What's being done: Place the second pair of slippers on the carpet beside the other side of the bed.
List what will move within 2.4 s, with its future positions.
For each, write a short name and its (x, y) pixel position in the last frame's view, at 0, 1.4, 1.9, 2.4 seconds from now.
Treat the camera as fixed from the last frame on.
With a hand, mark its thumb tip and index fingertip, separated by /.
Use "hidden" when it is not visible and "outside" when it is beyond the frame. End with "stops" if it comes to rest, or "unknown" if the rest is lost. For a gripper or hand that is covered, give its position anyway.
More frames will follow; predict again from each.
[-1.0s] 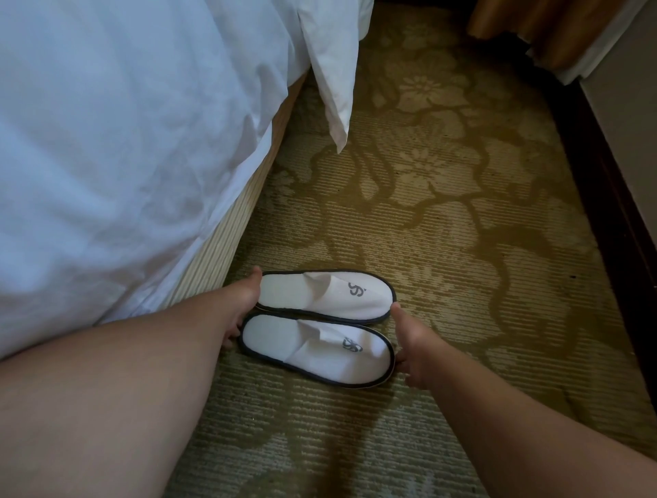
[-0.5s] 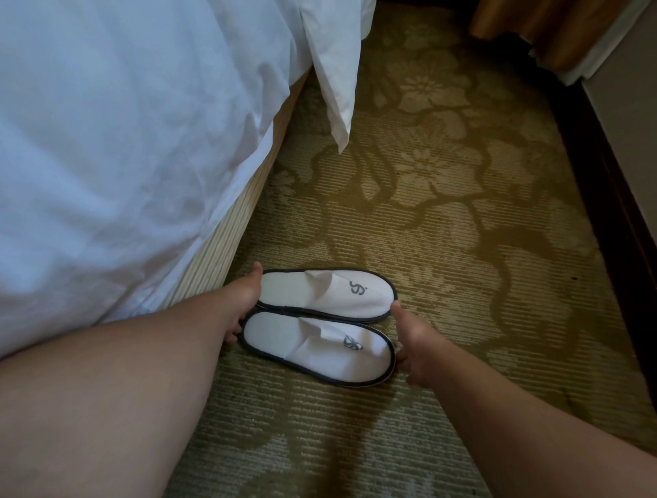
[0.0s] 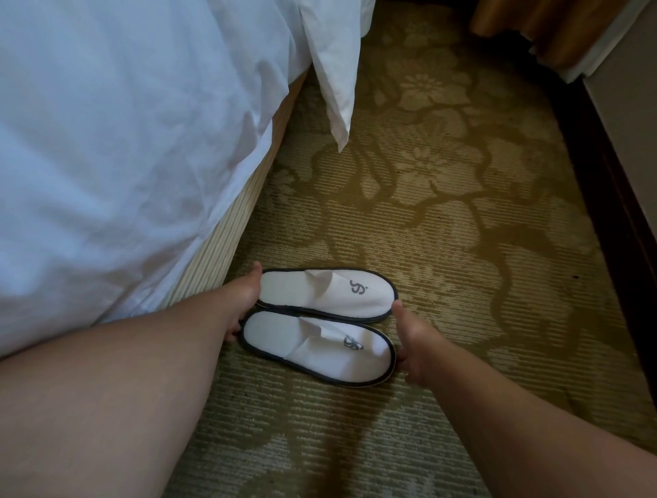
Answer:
left hand: (262, 261)/(250, 292) (270, 233)/(260, 259) (279, 240)/(260, 256) (323, 241)/(297, 256)
right hand: (390, 302)/(393, 330) (394, 257)/(403, 287) (385, 261)/(398, 287) (359, 260)/(391, 247)

